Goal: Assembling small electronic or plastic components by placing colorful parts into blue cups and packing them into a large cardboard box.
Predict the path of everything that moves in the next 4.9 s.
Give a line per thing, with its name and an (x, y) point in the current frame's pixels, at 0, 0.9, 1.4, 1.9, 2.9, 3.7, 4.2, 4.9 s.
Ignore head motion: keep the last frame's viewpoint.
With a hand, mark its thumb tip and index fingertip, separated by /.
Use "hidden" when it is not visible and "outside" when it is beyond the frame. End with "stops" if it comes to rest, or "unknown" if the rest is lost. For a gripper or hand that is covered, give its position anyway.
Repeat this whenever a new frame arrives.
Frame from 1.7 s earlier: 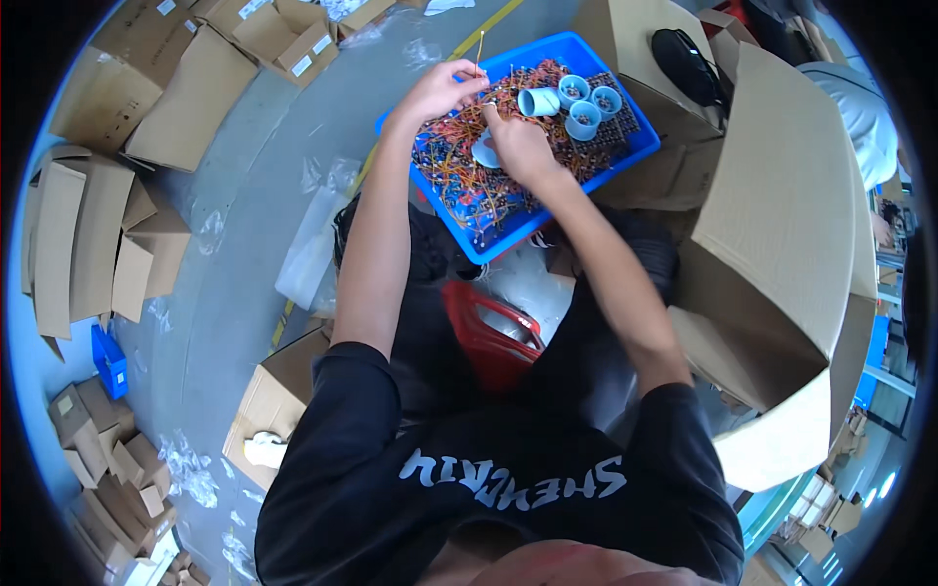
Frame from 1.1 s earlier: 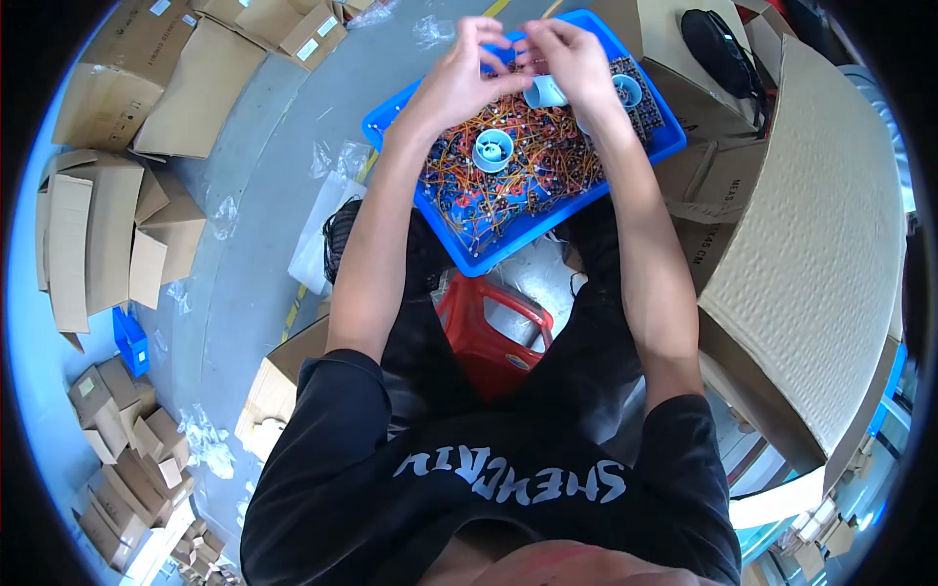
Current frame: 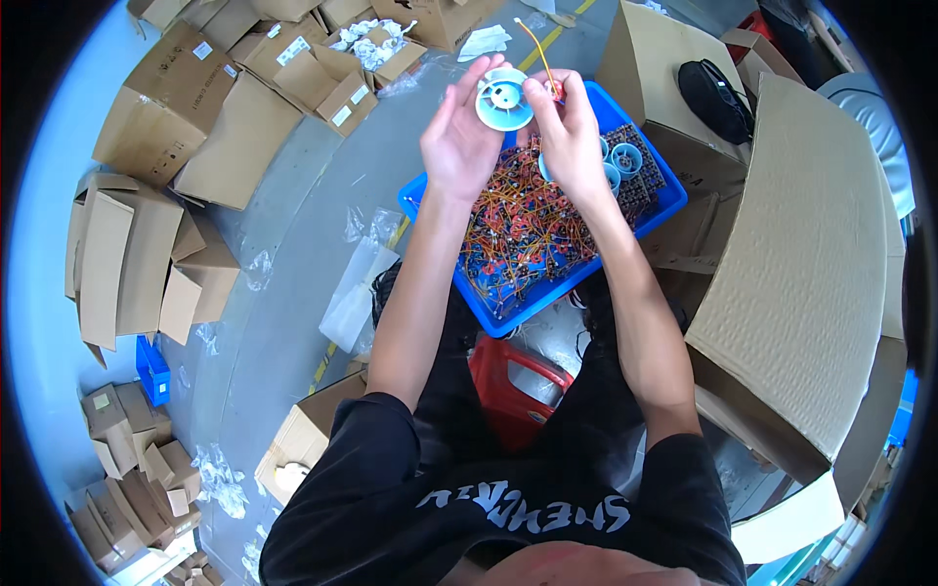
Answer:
small circuit board with orange wires: (554, 88) (491, 148) (503, 145) (517, 144) (517, 154) (519, 135) (520, 135) (500, 129)
light blue plastic cup: (504, 100) (450, 105) (463, 110) (476, 105) (475, 108) (496, 124) (503, 129) (494, 129)
left hand: (457, 88)/(486, 58) (408, 87)/(460, 78) (409, 86)/(466, 77) (418, 78)/(468, 72) (425, 81)/(479, 71) (459, 89)/(502, 82) (469, 88)/(516, 85) (458, 94)/(509, 86)
right hand: (522, 89)/(529, 90) (472, 165)/(478, 146) (485, 156)/(494, 146) (498, 156)/(510, 150) (499, 162)/(518, 160) (509, 150)/(513, 128) stops

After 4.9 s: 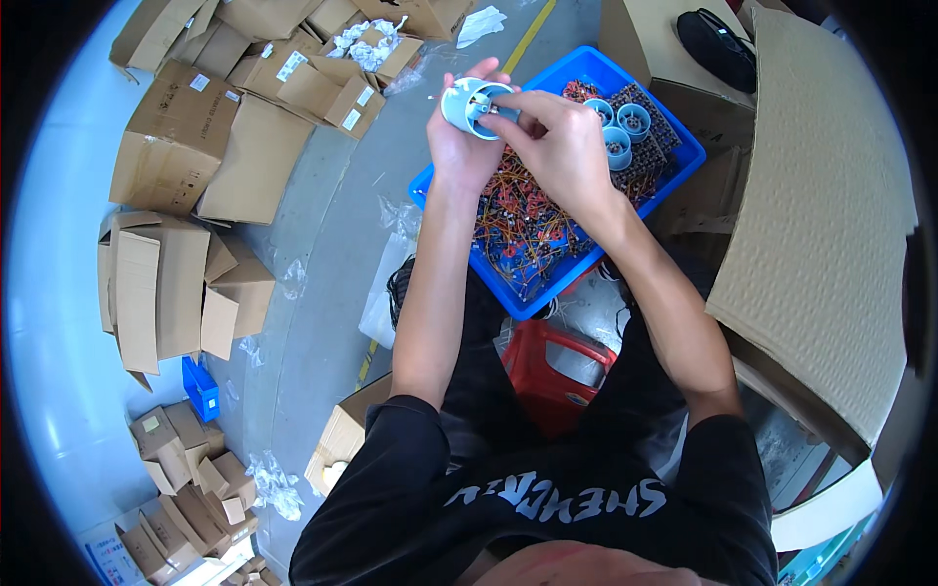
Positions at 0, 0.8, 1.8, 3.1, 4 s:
light blue plastic cup: (476, 108) (490, 107) (484, 113) (477, 120) (509, 108)
left hand: (440, 80)/(489, 62) (449, 79)/(503, 70) (452, 87)/(491, 82) (446, 89)/(492, 95) (461, 77)/(493, 84)
right hand: (492, 122)/(498, 100) (514, 117)/(515, 102) (500, 128)/(501, 102) (495, 136)/(496, 122) (503, 123)/(512, 89)

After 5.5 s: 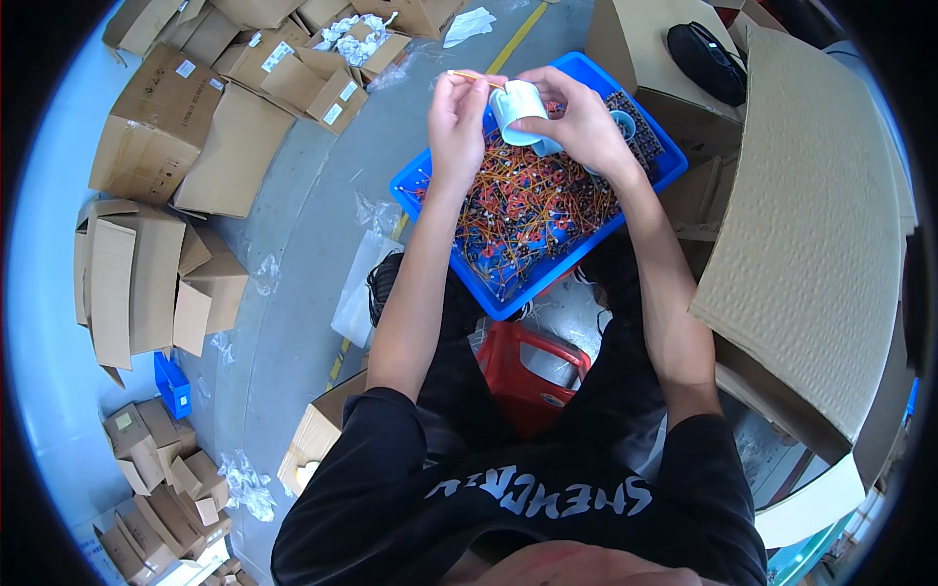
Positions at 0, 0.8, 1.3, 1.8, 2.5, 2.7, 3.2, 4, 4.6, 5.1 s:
small circuit board with orange wires: hidden (651, 148) (643, 161) (626, 166) hidden hidden hidden hidden hidden hidden
light blue plastic cup: (519, 113) (650, 148) (643, 161) (626, 167) (622, 172) (524, 365) (818, 557) (853, 446) hidden hidden
light blue plastic cup: (582, 119) (582, 119) (582, 119) (582, 119) (586, 128) (582, 126) hidden hidden (545, 165) (533, 188)
light blue plastic cup: (620, 126) (620, 126) (620, 126) (611, 133) (624, 142) (552, 352) hidden (860, 468) hidden hidden
light blue plastic cup: (596, 152) (596, 152) (596, 152) (596, 152) (586, 164) (581, 158) (571, 163) (483, 112) (542, 203) (538, 226)
left hand: (477, 79)/(486, 81) (543, 165)/(542, 158) (551, 188)/(543, 176) (578, 143)/(568, 125) (580, 145)/(587, 132) (566, 142)/(582, 129) (548, 148)/(559, 130) (477, 110)/(478, 97) (523, 183)/(528, 166) (524, 208)/(527, 193)
right hand: (517, 126)/(518, 84) (644, 148)/(656, 132) (642, 165)/(645, 135) (635, 142)/(618, 106) (645, 161)/(642, 151) (566, 367)/(563, 350) unknown

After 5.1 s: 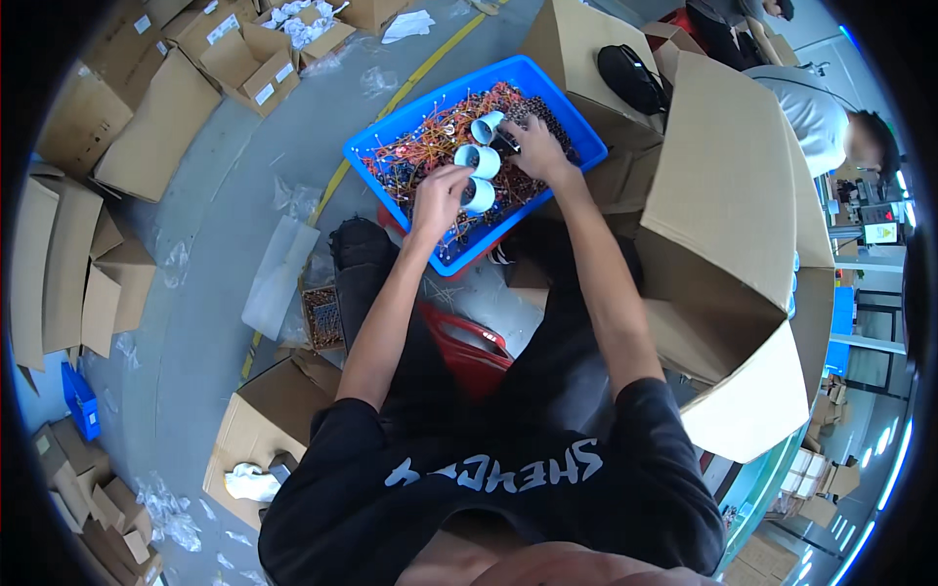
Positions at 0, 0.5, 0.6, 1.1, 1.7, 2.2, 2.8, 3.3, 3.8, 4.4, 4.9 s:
light blue plastic cup: (488, 127) (488, 127) (488, 127) (479, 129) (538, 174) (573, 279) (752, 467) (763, 424) (784, 449) stops
light blue plastic cup: (476, 161) (464, 143) (457, 128) (413, 177) (454, 207) (399, 287) (402, 149) (572, 259) (794, 385) (789, 461) (760, 452)
light blue plastic cup: (478, 195) (478, 173) (470, 158) (417, 227) (436, 260) (352, 321) (352, 234) (550, 380) (747, 415) (741, 473) (747, 444)
left hand: (465, 180)/(469, 166) (463, 163)/(465, 153) (452, 149)/(453, 139) (401, 210)/(400, 197) (432, 225)/(436, 209) (407, 273)/(401, 274) (382, 130)/(394, 108) (632, 199)/(632, 147) (751, 388)/(777, 396) (749, 469)/(763, 476) (428, 190)/(425, 180)
right hand: (513, 157)/(513, 124) (499, 146)/(506, 112) (501, 140)/(512, 107) (471, 129)/(486, 107) (573, 152)/(532, 133) (606, 261)/(567, 250) (763, 475)/(756, 466) (774, 437)/(761, 440) (732, 500)/(761, 489) (746, 476)/(763, 467) (759, 456)/(758, 454)

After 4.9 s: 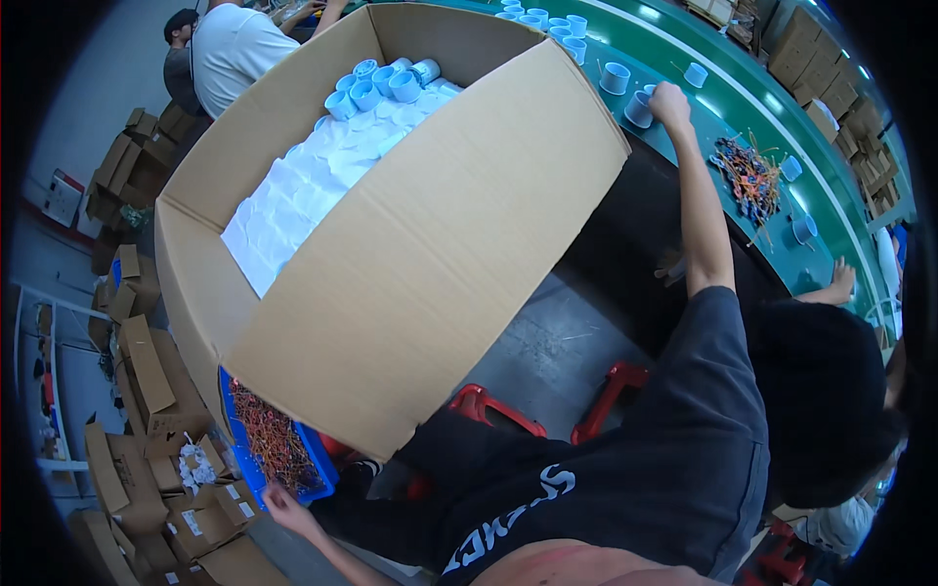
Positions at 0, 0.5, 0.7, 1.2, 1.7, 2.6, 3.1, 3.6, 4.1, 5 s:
light blue plastic cup: (651, 94) (614, 52) (605, 48) hidden hidden hidden hidden hidden hidden hidden
light blue plastic cup: (640, 110) (606, 68) (596, 64) hidden hidden hidden hidden hidden hidden hidden
left hand: (275, 487)/(270, 485) (342, 531)/(323, 544) (345, 531)/(323, 539) (343, 521)/(321, 528) (329, 499)/(311, 507) (335, 514)/(322, 525) (330, 506)/(317, 516) (299, 531)/(297, 532) (295, 533)/(288, 534) (298, 525)/(289, 524)
right hand: (657, 96)/(656, 94) (614, 55)/(614, 54) (597, 52)/(603, 51) (611, 29)/(625, 33) (441, 137)/(451, 122) (303, 280)/(287, 287) (297, 270)/(280, 276) (293, 238)/(276, 238) (227, 268)/(215, 267) (372, 150)/(362, 141)

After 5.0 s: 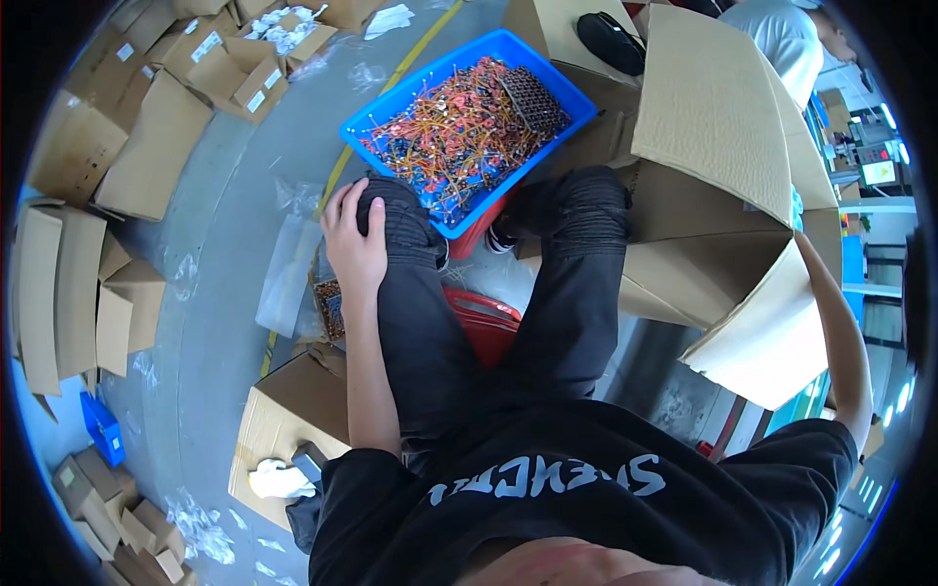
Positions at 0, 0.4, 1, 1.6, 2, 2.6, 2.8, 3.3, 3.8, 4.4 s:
light blue plastic cup: hidden (867, 271) (708, 314) (604, 368) (600, 388) (573, 359) (562, 319) (431, 157) (471, 63) (471, 81)
light blue plastic cup: hidden hidden hidden (601, 543) (526, 538) (729, 480) (831, 257) (840, 190) (523, 70) (515, 58)
left hand: (382, 201)/(370, 182) (372, 207)/(358, 189) (535, 247)/(540, 219) (622, 376)/(614, 335) (608, 397)/(609, 367) (578, 368)/(588, 339) (569, 328)/(579, 297) (429, 138)/(434, 121) (479, 62)/(453, 56) (478, 94)/(470, 69)
right hand: (792, 257)/(792, 243) (849, 273)/(851, 260) (723, 330)/(719, 325) (602, 419)/(601, 416) (530, 531)/(518, 544) (720, 467)/(732, 457) (817, 272)/(833, 271) (797, 201)/(825, 181) (517, 106)/(530, 82) (512, 87)/(524, 68)

